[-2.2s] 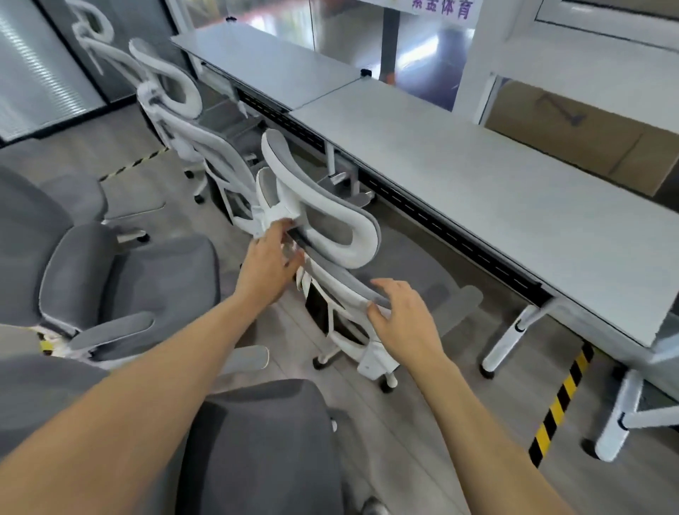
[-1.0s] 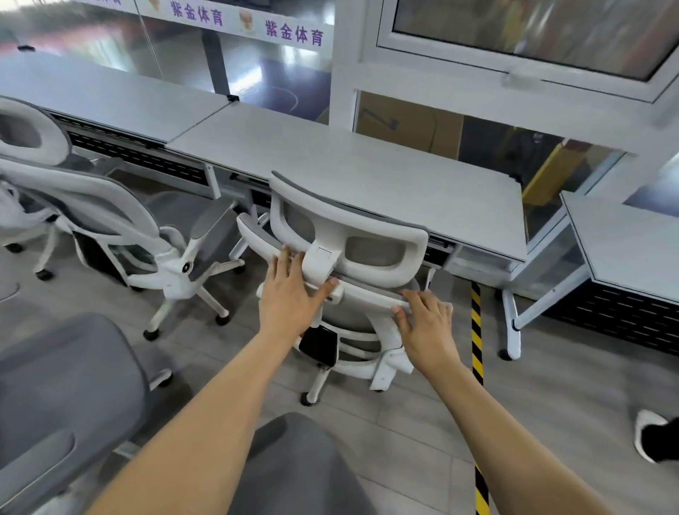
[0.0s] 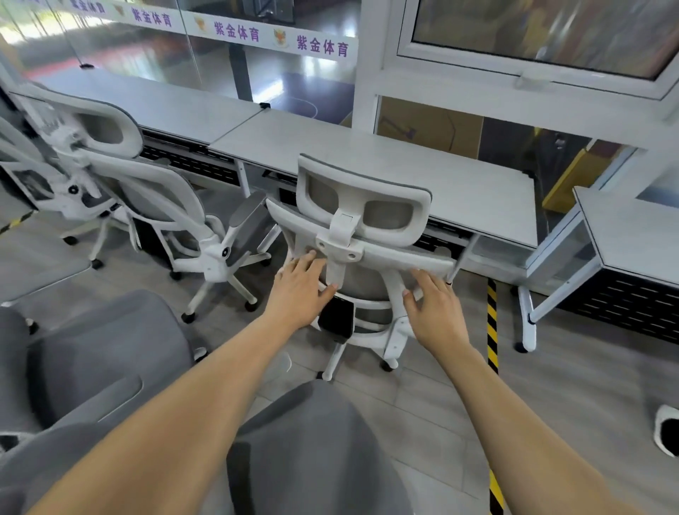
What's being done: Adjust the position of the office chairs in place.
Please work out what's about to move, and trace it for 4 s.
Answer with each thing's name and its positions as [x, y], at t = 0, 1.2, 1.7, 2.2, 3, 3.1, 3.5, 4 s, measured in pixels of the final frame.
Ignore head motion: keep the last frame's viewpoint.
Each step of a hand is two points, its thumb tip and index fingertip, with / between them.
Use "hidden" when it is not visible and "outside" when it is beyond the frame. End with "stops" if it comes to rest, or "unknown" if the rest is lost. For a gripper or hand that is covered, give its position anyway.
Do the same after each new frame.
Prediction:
white office chair with grey mesh: [286, 462] [286, 462] outside outside outside outside outside outside
left hand: [334, 283]/[323, 259] outside outside outside outside outside outside outside
right hand: [408, 292]/[412, 270] outside outside outside outside outside outside outside

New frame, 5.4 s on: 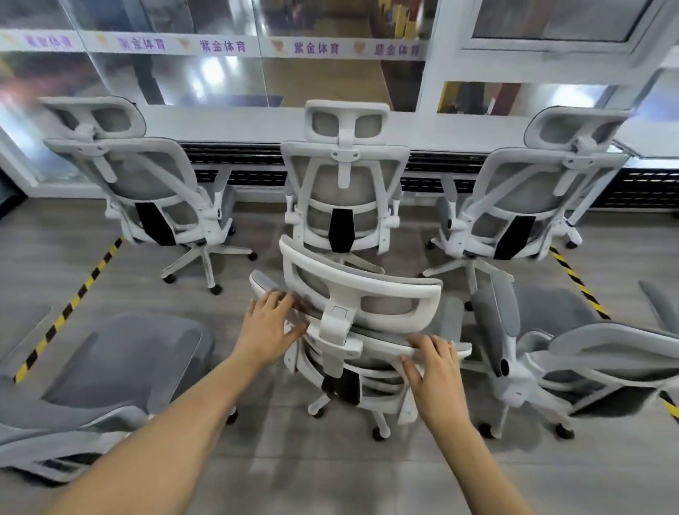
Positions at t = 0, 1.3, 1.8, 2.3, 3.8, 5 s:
white office chair with grey mesh: [350, 340] [341, 321] [342, 324] [338, 335] [360, 348] [360, 348]
white office chair with grey mesh: [85, 404] [85, 404] [85, 404] [85, 404] [85, 404] [25, 424]
left hand: [306, 323]/[294, 306] [297, 302]/[282, 291] [300, 305]/[288, 293] [302, 328]/[288, 312] [85, 468]/[100, 445] outside
right hand: [405, 359]/[408, 345] [378, 307]/[392, 292] [383, 306]/[396, 294] [389, 330]/[403, 316] [230, 416]/[229, 396] outside

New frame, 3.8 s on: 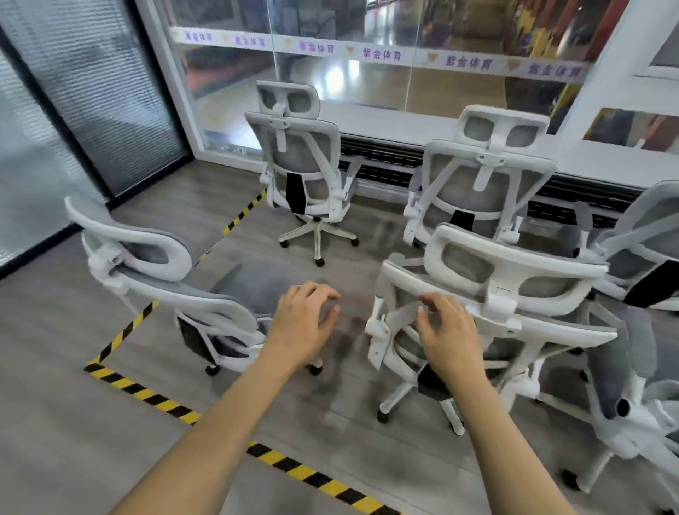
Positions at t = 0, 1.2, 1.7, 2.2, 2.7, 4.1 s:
white office chair with grey mesh: [472, 329] [472, 329] [472, 329] [472, 329] [472, 329] [489, 345]
white office chair with grey mesh: [202, 303] [215, 312] [221, 309] [236, 267] [228, 254] [203, 236]
left hand: [335, 306]/[335, 300] [74, 252]/[88, 245] [95, 251]/[102, 248] [140, 209]/[142, 205] [144, 195]/[146, 192] [236, 222]/[232, 219]
right hand: [420, 311]/[418, 300] [150, 288]/[162, 287] [154, 280]/[178, 277] [197, 227]/[212, 227] [197, 207]/[210, 208] [383, 275]/[387, 270]

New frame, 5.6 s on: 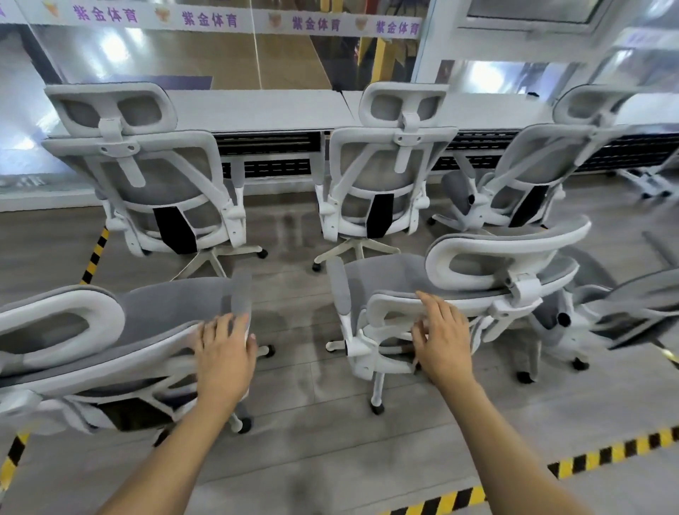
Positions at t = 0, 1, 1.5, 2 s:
white office chair with grey mesh: [605, 308] [605, 308] outside outside
white office chair with grey mesh: [456, 303] [448, 301] [441, 306] [457, 309]
white office chair with grey mesh: [111, 366] [276, 338] stops
left hand: [248, 343]/[245, 323] [607, 327]/[589, 298] [607, 290]/[593, 258] [611, 309]/[597, 272]
right hand: [422, 324]/[423, 295] [650, 306]/[645, 279] outside outside

